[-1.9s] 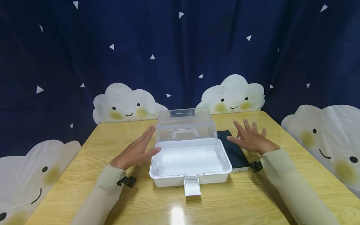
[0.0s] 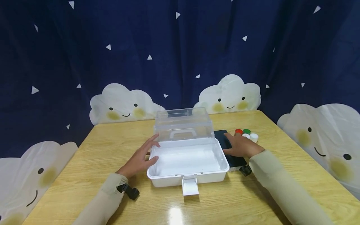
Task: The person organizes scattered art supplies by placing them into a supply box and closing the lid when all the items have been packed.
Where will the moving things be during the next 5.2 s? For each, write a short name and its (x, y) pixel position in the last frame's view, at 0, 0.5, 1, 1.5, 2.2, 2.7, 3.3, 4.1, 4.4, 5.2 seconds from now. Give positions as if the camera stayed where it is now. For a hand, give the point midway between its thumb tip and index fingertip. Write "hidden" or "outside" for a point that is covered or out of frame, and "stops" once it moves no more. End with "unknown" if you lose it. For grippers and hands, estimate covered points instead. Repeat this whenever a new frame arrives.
clear palette case with dark teal lid: (228, 150) (227, 150) (227, 150) (227, 150) (227, 150) (228, 148) (230, 145) (232, 142) (231, 140) (229, 128)
right hand: (224, 142) (223, 147) (223, 149) (224, 149) (223, 151) (223, 148) (229, 144) (233, 139) (234, 138) (234, 129)

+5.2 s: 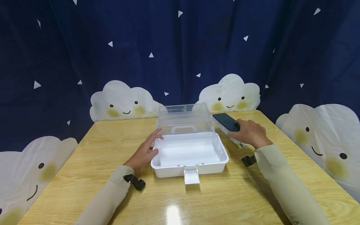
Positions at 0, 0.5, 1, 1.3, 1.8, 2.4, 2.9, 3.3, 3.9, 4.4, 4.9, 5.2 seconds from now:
clear palette case with dark teal lid: (229, 127) (228, 119) (225, 114) (222, 115) (214, 119) (203, 127) (198, 133) (197, 137) (196, 141) (195, 147) (194, 150) (193, 151)
right hand: (234, 128) (235, 123) (234, 118) (232, 118) (223, 121) (214, 129) (211, 135) (210, 138) (209, 140) (207, 143) (204, 145) (203, 146)

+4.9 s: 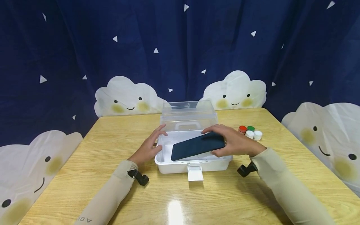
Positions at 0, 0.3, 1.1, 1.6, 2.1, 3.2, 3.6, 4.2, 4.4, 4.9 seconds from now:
right hand: (209, 143) (207, 144) (206, 143) (211, 145) (214, 143) stops

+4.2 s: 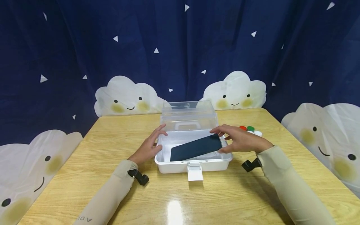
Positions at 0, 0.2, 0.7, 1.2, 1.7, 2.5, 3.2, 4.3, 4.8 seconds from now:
clear palette case with dark teal lid: (196, 149) (196, 149) (196, 149) (200, 156) stops
right hand: (217, 142) (217, 142) (217, 142) (218, 140) (218, 140) (224, 133) (235, 126) (242, 136) (242, 140)

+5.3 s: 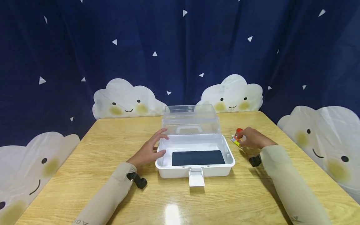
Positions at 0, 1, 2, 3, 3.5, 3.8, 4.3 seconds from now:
yellow paint tube: (237, 143) (236, 143) (236, 143) (237, 139) (236, 134) (233, 131) (230, 129)
right hand: (240, 142) (240, 144) (241, 145) (241, 141) (239, 136) (238, 133) (234, 131)

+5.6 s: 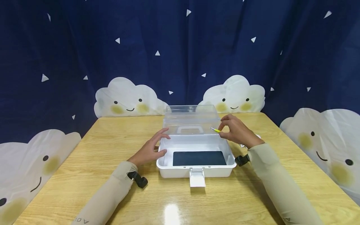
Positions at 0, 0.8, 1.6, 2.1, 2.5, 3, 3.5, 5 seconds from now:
yellow paint tube: (217, 131) (213, 133) (212, 135) stops
right hand: (221, 133) (218, 135) (217, 137) (215, 136) (215, 137) (215, 136) (219, 134) (233, 131)

